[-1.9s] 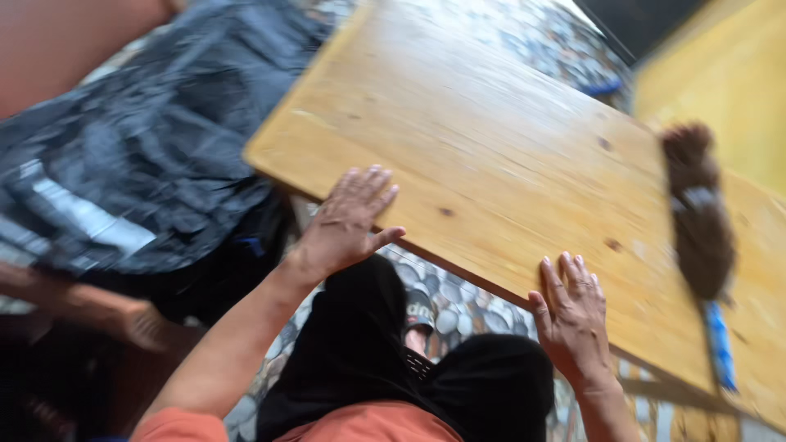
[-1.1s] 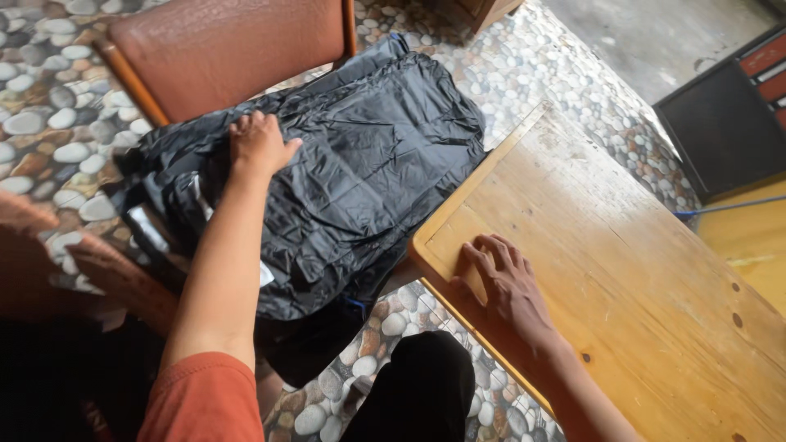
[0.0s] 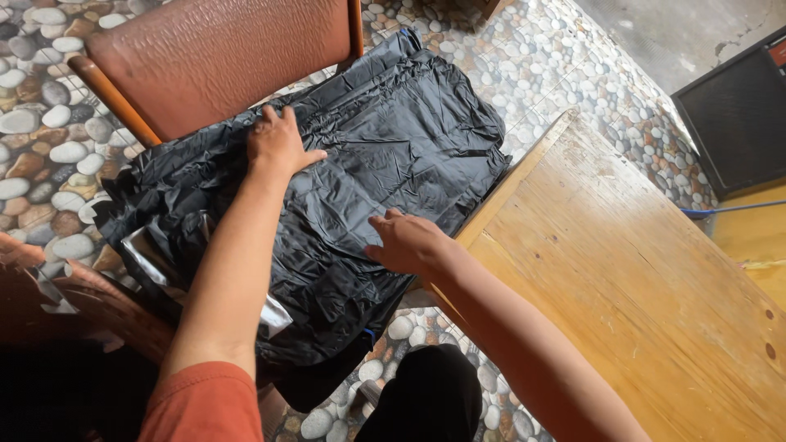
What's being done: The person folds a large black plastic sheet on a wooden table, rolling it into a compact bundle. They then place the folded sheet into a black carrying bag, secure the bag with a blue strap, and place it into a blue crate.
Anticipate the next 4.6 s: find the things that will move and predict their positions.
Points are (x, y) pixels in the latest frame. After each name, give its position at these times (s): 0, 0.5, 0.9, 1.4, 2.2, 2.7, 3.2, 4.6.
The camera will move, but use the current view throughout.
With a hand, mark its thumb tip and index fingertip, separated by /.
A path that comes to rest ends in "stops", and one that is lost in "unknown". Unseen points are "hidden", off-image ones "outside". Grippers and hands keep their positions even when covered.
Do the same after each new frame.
black plastic sheet with silver stripe: (325, 206) (309, 204) (321, 206) (326, 210) (305, 223) (295, 243) (284, 253) (632, 307)
left hand: (327, 155)/(287, 120) (282, 137)/(243, 100) (286, 147)/(258, 127) (291, 165)/(272, 149) (228, 159)/(233, 147) (211, 189)/(180, 157) (206, 186)/(208, 177) (600, 194)/(596, 179)
right hand: (367, 250)/(373, 221) (326, 221)/(356, 194) (385, 227)/(413, 240) (378, 224)/(397, 229) (372, 214)/(378, 227) (348, 219)/(386, 222) (347, 205)/(372, 223) (694, 419)/(657, 410)

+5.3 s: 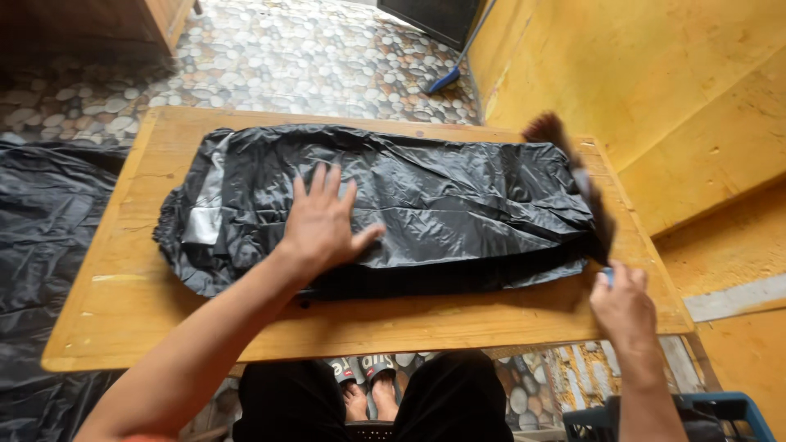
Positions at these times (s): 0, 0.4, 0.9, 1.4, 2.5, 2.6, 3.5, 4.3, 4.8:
black plastic sheet with silver stripe: (381, 209) (365, 220) (365, 220) (365, 220) (365, 220) (365, 220) (368, 215) (344, 226) (392, 202)
brown feather duster with blue handle: (592, 206) (503, 227) (312, 235) (589, 239) (587, 219) (611, 219) (603, 221) stops
left hand: (387, 227)/(354, 179) (299, 251)/(274, 208) (278, 232)/(270, 195) (310, 245)/(289, 209) (299, 241)/(267, 210) (299, 240)/(268, 210) (300, 300)/(317, 240) (242, 250)/(274, 230) (232, 147)/(215, 142)
right hand: (603, 276)/(610, 264) (518, 290)/(523, 258) (354, 307)/(343, 268) (589, 297)/(597, 274) (594, 282)/(597, 264) (612, 270)/(618, 252) (539, 250)/(531, 226) (577, 234)/(590, 214) (614, 159)/(612, 127)

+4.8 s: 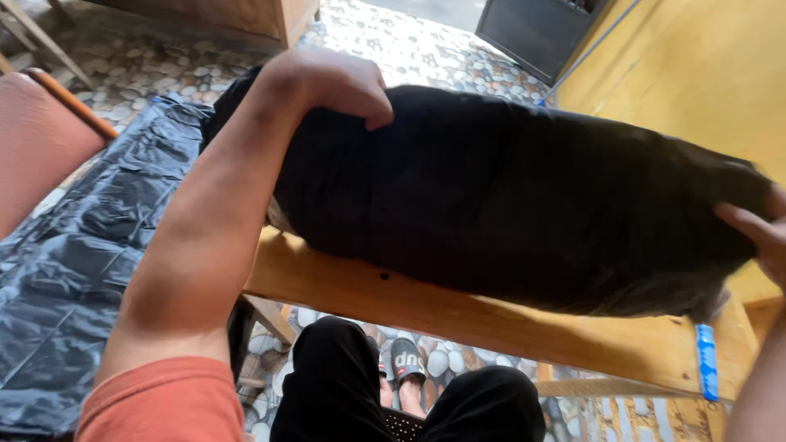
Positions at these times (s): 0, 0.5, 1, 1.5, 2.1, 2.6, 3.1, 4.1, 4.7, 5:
black plastic sheet with silver stripe: (491, 196) (455, 208) stops
brown feather duster with blue handle: (705, 322) (705, 322) (696, 269) (497, 238) (358, 238) (647, 265) (411, 243) (428, 219) (704, 256) (685, 262)
left hand: (374, 124)/(357, 119) (413, 136)/(395, 109) (353, 213)/(334, 174) (336, 205)/(320, 178) (296, 205)/(300, 187) (379, 234)/(375, 196) (365, 218)/(351, 191) (370, 212)/(354, 177) (352, 197)/(326, 171) (334, 161)/(281, 158)
right hand: (717, 207)/(720, 176) (636, 178)/(663, 173) (689, 336)/(706, 319) (501, 318)/(505, 290) (411, 319)/(409, 277) (638, 352)/(643, 321) (460, 328)/(457, 292) (473, 305)/(465, 269) (704, 332)/(715, 320) (683, 289)/(716, 276)

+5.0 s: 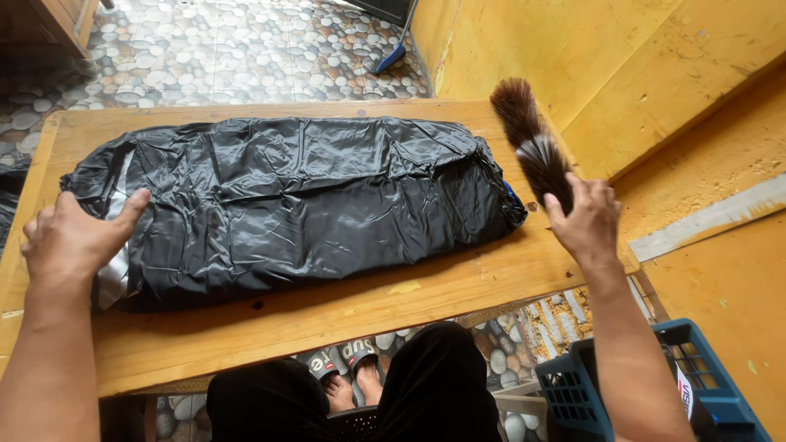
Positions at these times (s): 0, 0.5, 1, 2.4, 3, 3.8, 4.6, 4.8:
black plastic sheet with silver stripe: (301, 206) (308, 196) (309, 180) (285, 237) (264, 232) (269, 235) (272, 206) (272, 208)
left hand: (146, 191)/(72, 209) (165, 185)/(138, 218) (126, 170)/(137, 143) (305, 339)/(310, 270) (240, 301)/(268, 260) (183, 226)/(185, 231) (214, 186)/(204, 187) (218, 188)/(208, 190)
right hand: (546, 198)/(567, 176) (467, 152)/(471, 168) (490, 146)/(485, 128) (404, 296)/(381, 253) (414, 236)/(403, 235) (505, 218)/(502, 197) (465, 184)/(472, 195) (473, 183)/(482, 192)

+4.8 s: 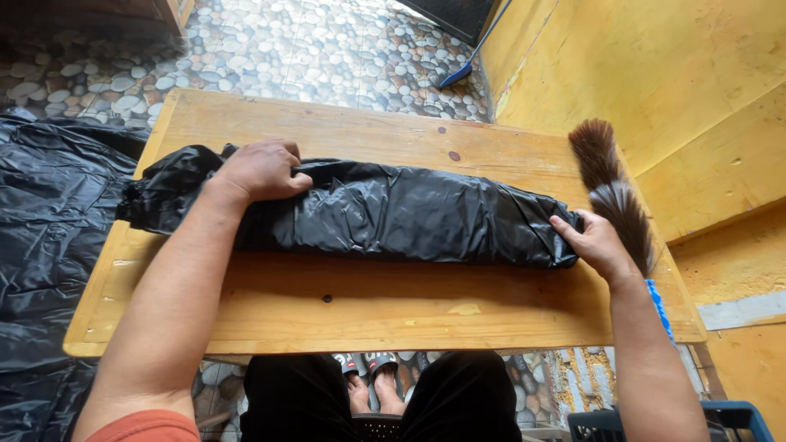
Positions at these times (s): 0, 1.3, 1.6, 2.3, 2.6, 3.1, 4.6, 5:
black plastic sheet with silver stripe: (365, 211) (369, 211) (374, 213) (352, 209) (357, 210) (371, 214) (403, 211) (425, 213)
left hand: (306, 180)/(294, 180) (356, 188)/(339, 157) (355, 185)/(334, 172) (351, 175)/(332, 177) (352, 176)/(333, 178) (317, 180)/(300, 161) (214, 194)/(178, 184) (235, 214)/(254, 179)
right hand: (545, 218)/(553, 228) (381, 219)/(379, 189) (411, 197)/(424, 174) (500, 195)/(516, 187) (479, 182)/(496, 163) (370, 213)/(373, 183) (293, 202)/(287, 175) (294, 203)/(288, 176)

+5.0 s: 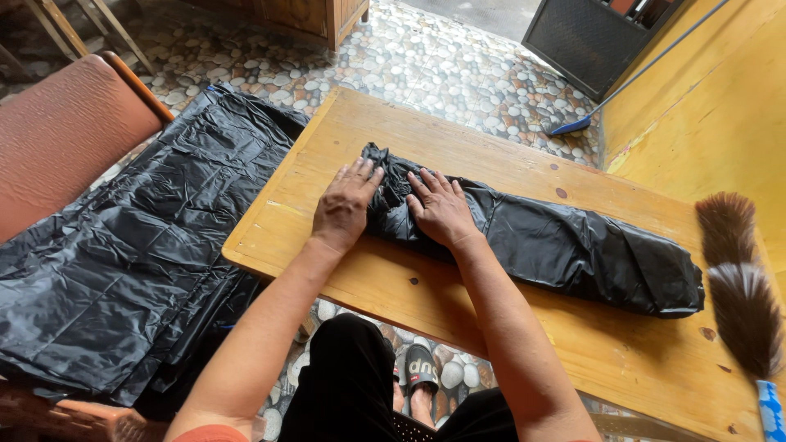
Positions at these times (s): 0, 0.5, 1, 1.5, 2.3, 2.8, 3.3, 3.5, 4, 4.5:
left hand: (359, 194)/(382, 169) (366, 203)/(384, 187) (367, 180)/(342, 178) (375, 197)/(358, 174) (401, 228)/(384, 180) (397, 213)/(403, 190) (392, 213)/(400, 190) (391, 214)/(400, 186) (398, 205)/(358, 178) (421, 211)/(385, 196)
right hand: (407, 198)/(407, 175) (405, 205)/(379, 186) (406, 211)/(394, 209) (410, 205)/(403, 196) (403, 217)/(412, 216) (414, 215)/(427, 183) (423, 214)/(408, 176) (417, 209)/(410, 190) (409, 203)/(410, 197) (420, 204)/(418, 189)

